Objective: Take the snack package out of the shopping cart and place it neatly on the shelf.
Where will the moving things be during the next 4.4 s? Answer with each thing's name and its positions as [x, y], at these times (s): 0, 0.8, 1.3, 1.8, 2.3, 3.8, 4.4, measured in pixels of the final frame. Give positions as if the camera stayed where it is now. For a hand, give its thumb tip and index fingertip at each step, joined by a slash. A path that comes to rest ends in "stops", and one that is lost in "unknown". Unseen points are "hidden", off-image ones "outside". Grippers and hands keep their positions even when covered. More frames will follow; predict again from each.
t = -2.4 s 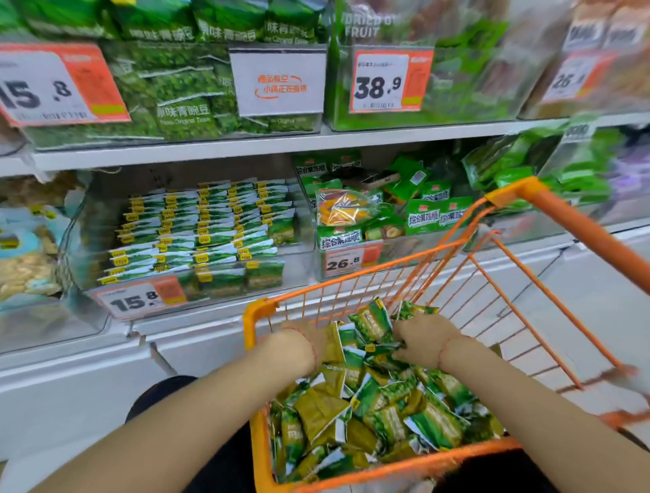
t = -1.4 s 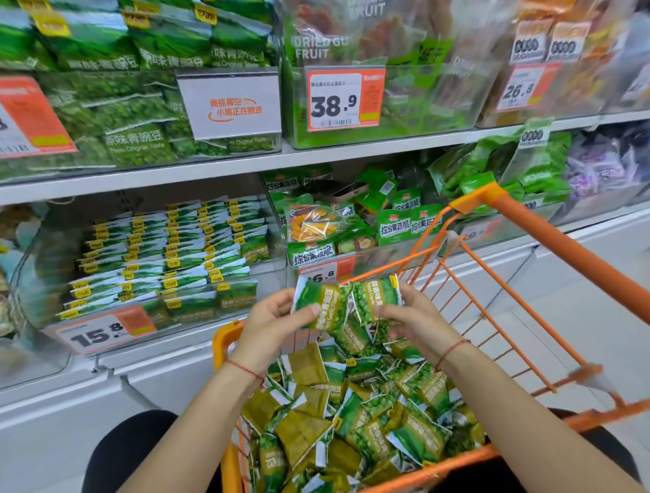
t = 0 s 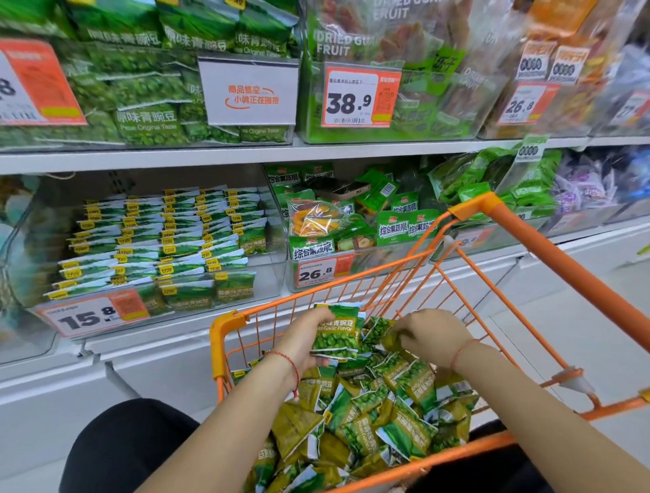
bunch of green pea snack packets: [336, 331] [348, 329] [345, 310] [296, 291] [257, 276] [267, 256] [261, 253]
left hand: [333, 311]/[332, 318] [344, 319]/[359, 315] [344, 308]/[335, 309] [305, 329]/[304, 253] [264, 297]/[267, 264] [265, 253]/[252, 228] [276, 238]/[252, 236]
right hand: [401, 327]/[392, 328] [377, 317]/[364, 310] [327, 315]/[337, 302] [287, 311]/[289, 268] [271, 255]/[264, 239] [280, 232]/[276, 212] [281, 232]/[276, 212]

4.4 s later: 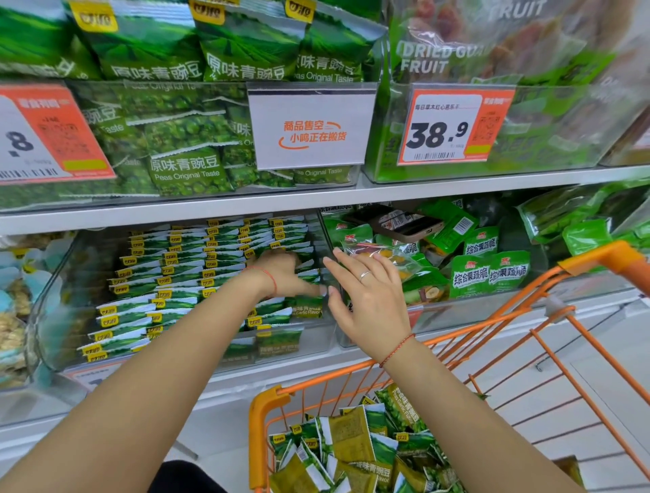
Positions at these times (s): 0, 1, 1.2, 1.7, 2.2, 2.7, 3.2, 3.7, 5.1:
bunch of green pea snack packets: hidden hidden hidden hidden hidden [441, 434] [417, 403] [432, 431] [419, 426]
left hand: [326, 282]/[298, 274] [319, 321]/[312, 292] [314, 284]/[296, 271] [371, 322]/[361, 322] [501, 483]/[457, 442] [458, 447]/[422, 395] [406, 387]/[412, 372] [441, 421]/[415, 396] [424, 385]/[405, 375]
right hand: [334, 283]/[328, 257] [335, 283]/[328, 259] [336, 288]/[328, 264] [457, 397]/[454, 386] outside/[478, 430] [458, 401]/[457, 366] [441, 391]/[431, 383] [446, 406]/[439, 398] [416, 392]/[422, 401]

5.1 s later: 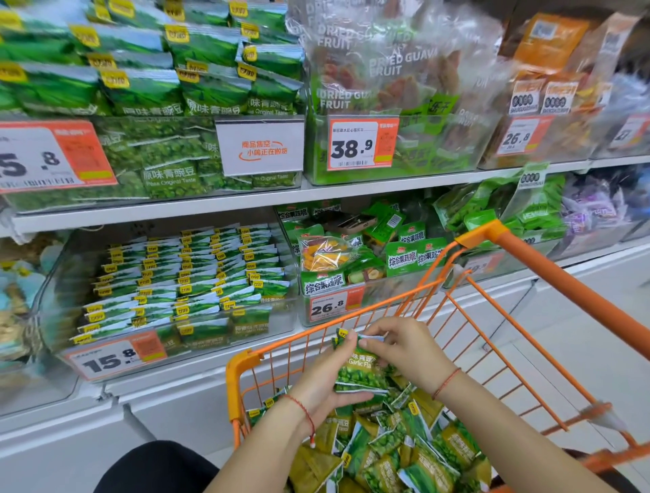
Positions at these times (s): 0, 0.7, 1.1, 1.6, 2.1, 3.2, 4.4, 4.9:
bunch of green pea snack packets: [361, 364] [323, 325] [282, 319] [256, 258] [266, 256] [279, 298] [276, 313] [276, 313]
left hand: [359, 328]/[352, 334] [326, 307]/[305, 280] [292, 343]/[280, 266] [269, 268]/[267, 262] [278, 257]/[277, 260] [271, 298]/[265, 290] [221, 295]/[226, 302] [241, 286]/[241, 289]
right hand: [357, 339]/[361, 344] [314, 330]/[330, 289] [278, 325]/[278, 283] [318, 265]/[313, 260] [313, 275]/[306, 270] [318, 290]/[309, 288] [275, 281]/[275, 287] [271, 300]/[275, 293]

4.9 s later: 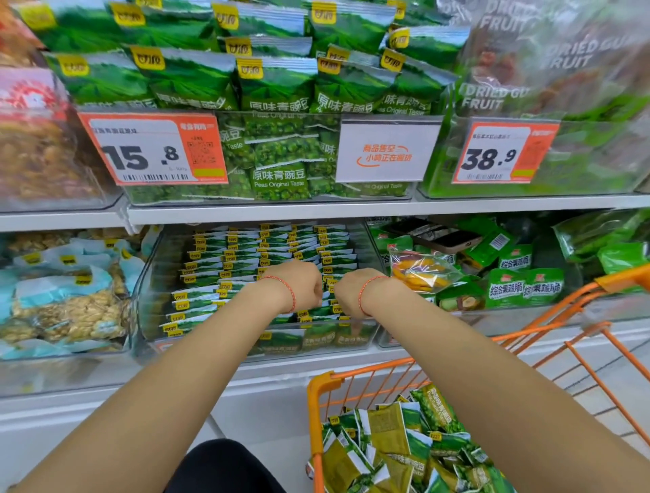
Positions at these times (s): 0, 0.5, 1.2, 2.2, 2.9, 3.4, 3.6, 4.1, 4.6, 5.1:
bunch of green pea snack packets: hidden hidden hidden [492, 419] [440, 394] [456, 404] [458, 429] [442, 413] [380, 341] [320, 229]
left hand: [321, 295]/[319, 297] [342, 299]/[333, 296] [385, 290]/[377, 299] [486, 457]/[449, 410] [453, 405]/[429, 374] [473, 420]/[451, 362] [474, 418]/[461, 386] [455, 404]/[427, 381] [394, 370]/[381, 334] [330, 233]/[308, 224]
right hand: [350, 315]/[355, 308] [384, 322]/[383, 322] [483, 396]/[473, 389] [516, 422]/[530, 427] [462, 390]/[445, 383] [457, 426]/[452, 409] [464, 441]/[453, 430] [451, 417]/[458, 381] [389, 348]/[390, 289] [357, 275]/[355, 265]

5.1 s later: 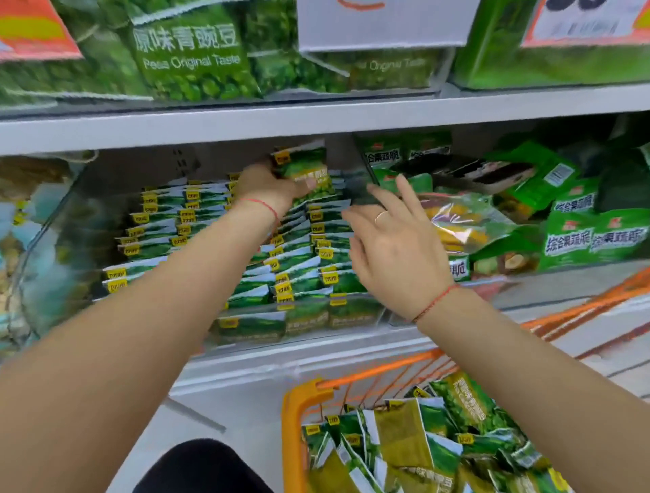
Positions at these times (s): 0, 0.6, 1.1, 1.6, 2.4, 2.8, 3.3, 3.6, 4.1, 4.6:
bunch of green pea snack packets: [305, 173] [322, 155] stops
bunch of green pea snack packets: hidden hidden hidden [415, 459] [536, 435] [594, 429] [564, 415] [537, 388] [540, 375] [562, 422]
left hand: [318, 176]/[288, 167] [330, 162]/[288, 143] [344, 212]/[351, 188] outside/[395, 469] [518, 352]/[526, 358] [575, 406]/[574, 382] [565, 397]/[540, 358] [517, 356]/[543, 367] [501, 371]/[472, 327] [544, 412]/[531, 348]
right hand: [356, 231]/[353, 218] [358, 231]/[359, 233] [392, 232]/[374, 227] [493, 461]/[484, 426] [548, 411]/[524, 389] [604, 423]/[570, 366] [608, 397]/[604, 342] [535, 415]/[528, 359] [566, 386]/[552, 367] [557, 413]/[553, 402]

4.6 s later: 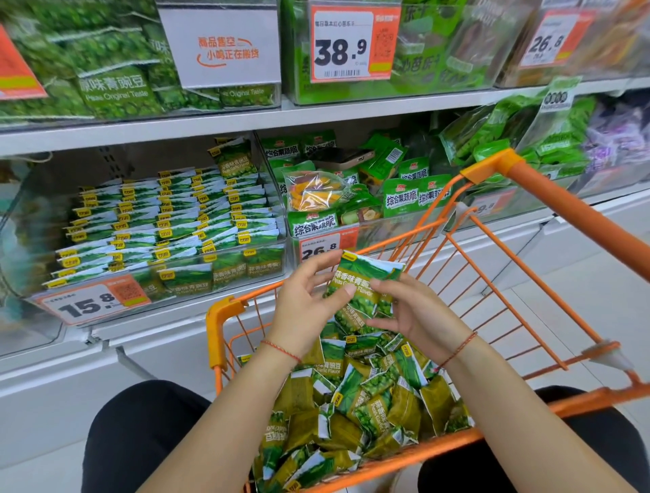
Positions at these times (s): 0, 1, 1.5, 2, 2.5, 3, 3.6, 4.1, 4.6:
bunch of green pea snack packets: [363, 286] [220, 212] [228, 164] [241, 164] [239, 169] stops
left hand: [355, 283]/[346, 250] [220, 223]/[216, 214] [228, 162]/[209, 164] [238, 172]/[227, 171] [238, 198]/[237, 175] [308, 347]/[296, 350] [337, 333]/[326, 325] [354, 312]/[346, 301] [351, 301]/[342, 282]
right hand: [364, 285]/[368, 282] [252, 204]/[259, 186] [269, 199]/[270, 180] [272, 204]/[272, 185] [276, 210]/[268, 189] [364, 303]/[370, 303] [349, 327]/[365, 318] [374, 299]/[374, 283] [372, 280]/[364, 277]

